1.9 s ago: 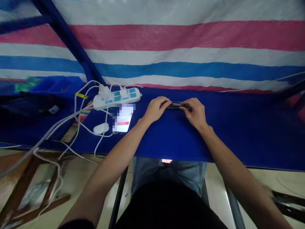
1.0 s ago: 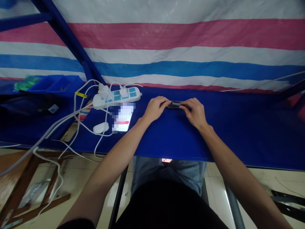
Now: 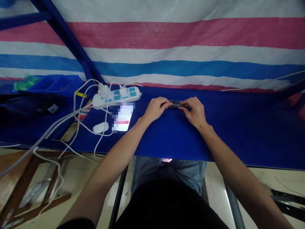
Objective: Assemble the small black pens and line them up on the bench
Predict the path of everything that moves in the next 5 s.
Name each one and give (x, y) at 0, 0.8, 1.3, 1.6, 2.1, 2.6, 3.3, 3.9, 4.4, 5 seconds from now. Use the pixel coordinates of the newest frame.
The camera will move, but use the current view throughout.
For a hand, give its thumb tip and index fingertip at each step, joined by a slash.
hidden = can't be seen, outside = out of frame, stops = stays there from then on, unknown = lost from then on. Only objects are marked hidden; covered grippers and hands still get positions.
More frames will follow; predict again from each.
small black pen: hidden hidden (178, 100) (190, 99) (190, 100) (181, 99) hidden hidden hidden hidden
left hand: (171, 103)/(170, 107) (172, 104)/(171, 107) (169, 99)/(170, 100) (170, 100)/(170, 100) (170, 101)/(171, 101) (168, 100)/(169, 100) (170, 99)/(169, 97) (175, 106)/(178, 99) stops
right hand: (180, 106)/(180, 106) (179, 106)/(179, 107) (186, 99)/(185, 101) (206, 90)/(187, 99) (205, 89)/(192, 100) (197, 94)/(189, 97) (186, 95)/(186, 97) unknown

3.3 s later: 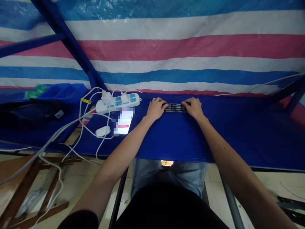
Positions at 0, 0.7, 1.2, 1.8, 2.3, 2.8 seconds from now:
left hand: (168, 104)/(167, 102) (172, 110)/(175, 104) stops

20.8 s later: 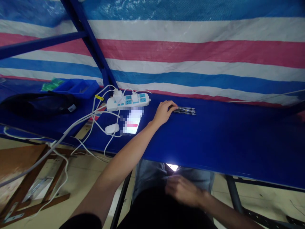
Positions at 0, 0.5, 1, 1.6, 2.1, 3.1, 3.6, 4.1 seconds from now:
left hand: (178, 107)/(177, 108) (177, 107)/(177, 107) (178, 105)/(176, 112) (179, 107)/(176, 112) (181, 108)/(178, 113) (178, 106)/(176, 111) (178, 105)/(177, 108) (182, 114)/(182, 112)
right hand: (167, 198)/(167, 203) (183, 108)/(181, 106) (186, 111)/(182, 109) (184, 112)/(181, 110) (184, 113)/(181, 111) (186, 111)/(184, 111) (189, 111)/(186, 110) (184, 114)/(182, 114)

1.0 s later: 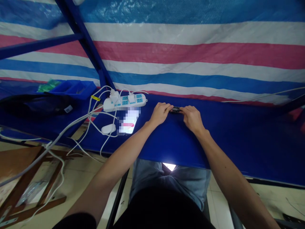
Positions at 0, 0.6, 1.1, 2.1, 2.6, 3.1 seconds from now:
left hand: (174, 105)/(172, 112) (175, 107)/(172, 113) (176, 109)/(174, 113) (174, 107)/(172, 111) (173, 105)/(173, 108) (177, 114)/(178, 112)

